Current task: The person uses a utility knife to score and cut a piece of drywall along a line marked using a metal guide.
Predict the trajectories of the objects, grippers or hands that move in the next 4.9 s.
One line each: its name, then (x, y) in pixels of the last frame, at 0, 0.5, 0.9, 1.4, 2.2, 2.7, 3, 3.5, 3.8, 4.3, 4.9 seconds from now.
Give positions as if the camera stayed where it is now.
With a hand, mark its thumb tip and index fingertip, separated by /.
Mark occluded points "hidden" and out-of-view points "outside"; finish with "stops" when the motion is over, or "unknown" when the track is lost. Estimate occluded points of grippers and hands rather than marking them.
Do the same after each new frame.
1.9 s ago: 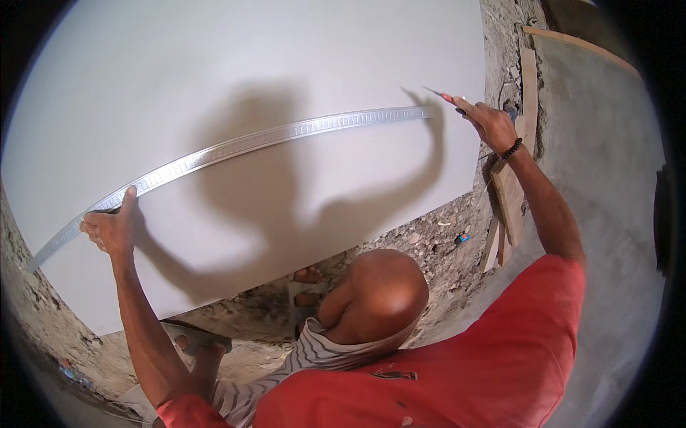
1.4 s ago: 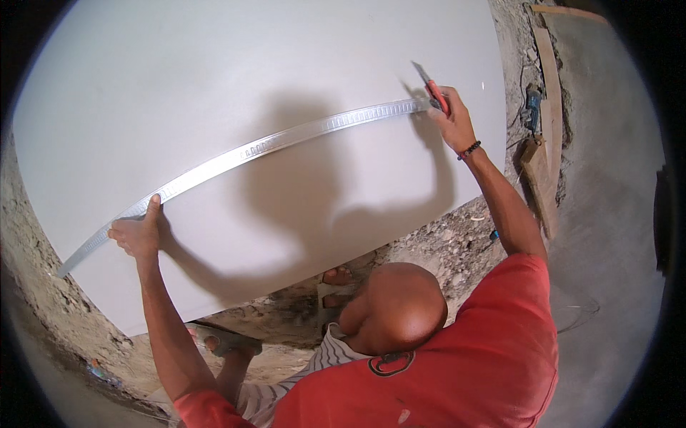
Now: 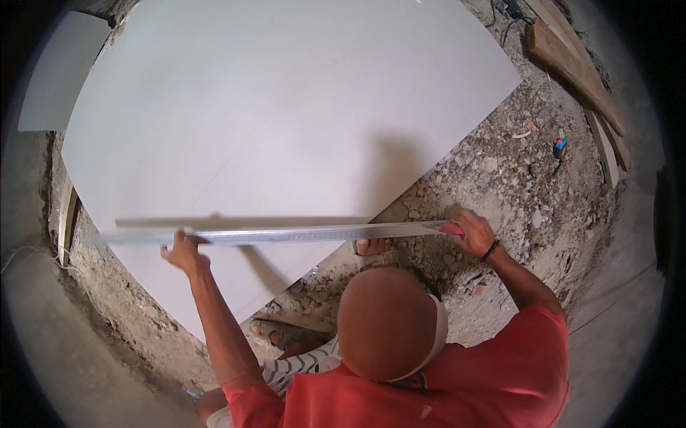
long silver metal channel: (273, 234) (342, 131) (359, 128) (399, 157) (358, 128) (352, 118) (369, 117) (362, 111) (363, 111) (364, 112) (354, 103)
red utility knife: (450, 229) (490, 279) (460, 248) (456, 240) (435, 216) (426, 205) (437, 205) (426, 205) (421, 197) (422, 194) (424, 200)
left hand: (182, 229)/(167, 240) (311, 104)/(301, 99) (327, 97)/(317, 94) (329, 89)/(320, 88) (275, 50)/(268, 55) (287, 49)/(262, 53) (334, 78)/(314, 66) (326, 69)/(295, 48) (326, 65)/(299, 48) (326, 65)/(294, 50) (317, 64)/(288, 50)
right hand: (453, 234)/(453, 218) (483, 280)/(490, 274) (459, 250)/(468, 232) (459, 247)/(467, 228) (444, 224)/(449, 201) (429, 215)/(436, 195) (430, 208)/(442, 190) (417, 210)/(430, 192) (416, 207)/(429, 184) stops

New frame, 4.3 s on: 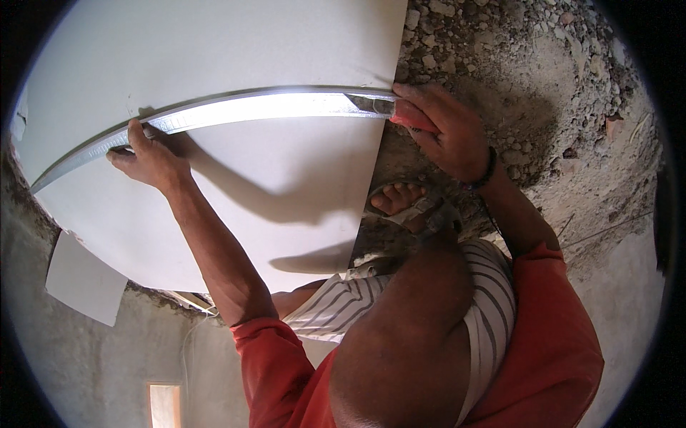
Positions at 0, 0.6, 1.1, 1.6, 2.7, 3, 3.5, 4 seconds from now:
long silver metal channel: (214, 112) (195, 120) (164, 122) stops
red utility knife: (403, 112) (414, 118) (434, 115) (442, 111) (452, 100) (457, 105) (452, 115) (451, 118)
left hand: (139, 122)/(118, 140) (138, 126)/(118, 144) (145, 132)/(118, 149) (126, 137)/(111, 155) (128, 154)/(118, 163) (123, 150)/(113, 154) (122, 145)/(113, 149) (121, 145)/(115, 145)
right hand: (412, 128)/(398, 85) (415, 126)/(399, 88) (429, 123)/(415, 91) (432, 117)/(421, 89) (440, 114)/(430, 87) (443, 117)/(436, 90) (439, 122)/(429, 92) (438, 126)/(426, 91)

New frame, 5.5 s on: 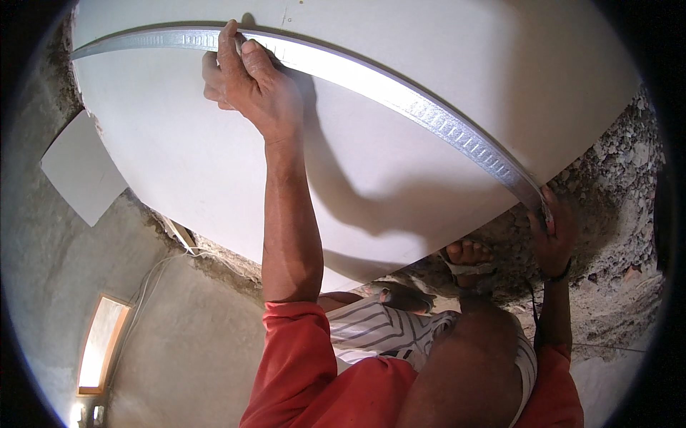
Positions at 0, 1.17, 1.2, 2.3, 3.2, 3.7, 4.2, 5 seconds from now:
long silver metal channel: (311, 58) (403, 90) (403, 90) (385, 79) (400, 85) (332, 52) (303, 45) (294, 42)
red utility knife: (548, 216) (536, 202) (539, 202) (547, 209) (553, 207) (610, 218) (351, 31) (319, 37)
left hand: (252, 48)/(238, 27) (238, 36)/(221, 23) (238, 37)/(221, 23) (362, 78)/(241, 44) (374, 78)/(240, 41) (388, 87)/(252, 39) (399, 92)/(267, 46) (401, 94)/(277, 41)
right hand: (533, 214)/(542, 185) (528, 210)/(537, 179) (528, 210)/(538, 179) (530, 213)/(542, 180) (533, 217)/(543, 183) (583, 228)/(596, 188) (391, 67)/(366, 20) (376, 74)/(334, 24)

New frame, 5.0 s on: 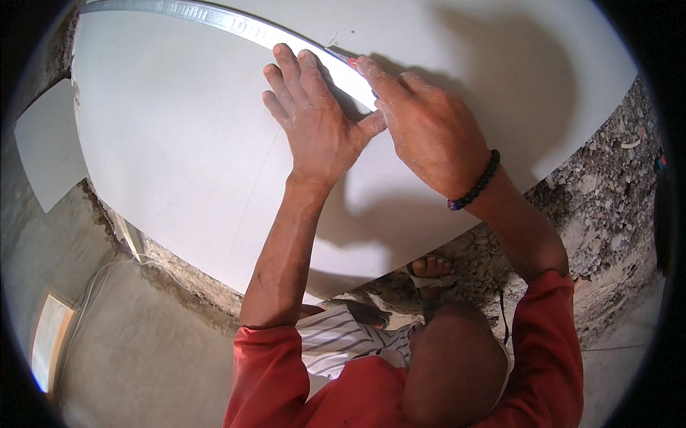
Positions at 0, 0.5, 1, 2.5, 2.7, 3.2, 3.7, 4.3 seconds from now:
long silver metal channel: (322, 62) (325, 61) (330, 62) (361, 88) (357, 87) (334, 63) stops
red utility knife: (355, 65) (358, 63) (370, 74) (514, 232) (546, 266) (380, 71) (357, 63) (378, 79)
left hand: (396, 123)/(305, 57) (397, 121)/(309, 54) (403, 121)/(308, 60) (394, 116)/(304, 54) (386, 111)/(297, 52) (391, 108)/(300, 51) stops
right hand: (388, 105)/(372, 60) (388, 103)/(373, 59) (412, 122)/(386, 76) (531, 270)/(524, 235) (547, 286)/(545, 253) (405, 102)/(390, 64) (377, 90)/(366, 57) (410, 116)/(398, 86)

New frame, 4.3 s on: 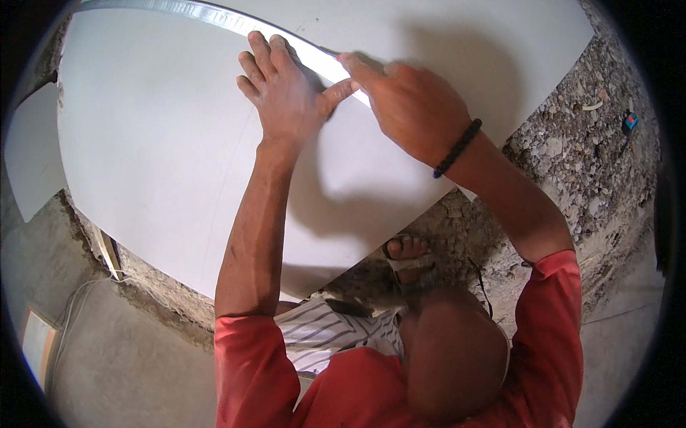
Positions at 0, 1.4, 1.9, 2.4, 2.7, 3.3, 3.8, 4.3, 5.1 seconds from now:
long silver metal channel: (300, 50) (325, 67) outside outside stops
red utility knife: (343, 59) (459, 155) (471, 42) (455, 41) (345, 40) (328, 43) (323, 41) (337, 45) (357, 59)
left hand: (357, 92)/(276, 41) (341, 77)/(268, 37) (222, 191)/(182, 191) (240, 225)/(207, 224) (272, 201)/(230, 190) (279, 196)/(233, 188) unknown
right hand: (375, 90)/(362, 65) (459, 172)/(465, 143) (474, 59)/(471, 28) (457, 54)/(447, 18) (364, 57)/(348, 25) (347, 56)/(332, 29) (343, 53)/(331, 33) (356, 55)/(340, 32) (378, 71)/(359, 46)

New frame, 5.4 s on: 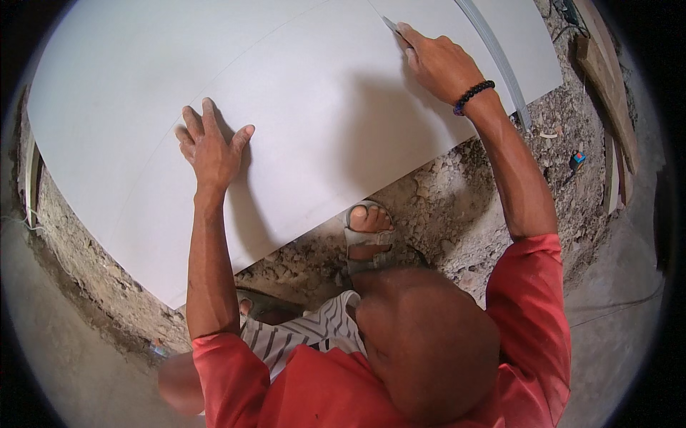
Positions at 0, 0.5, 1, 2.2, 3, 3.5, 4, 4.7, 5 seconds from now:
red utility knife: (399, 33) (404, 45) (413, 59) (429, 87) (438, 107) (438, 113) (443, 123) (453, 131) (452, 123)
right hand: (416, 50)/(406, 29) (427, 65)/(416, 42) (432, 79)/(424, 55) (448, 112)/(439, 83) (455, 136)/(449, 106) (455, 143)/(450, 113) (459, 155)/(454, 124) (466, 147)/(460, 128) (463, 147)/(467, 128)

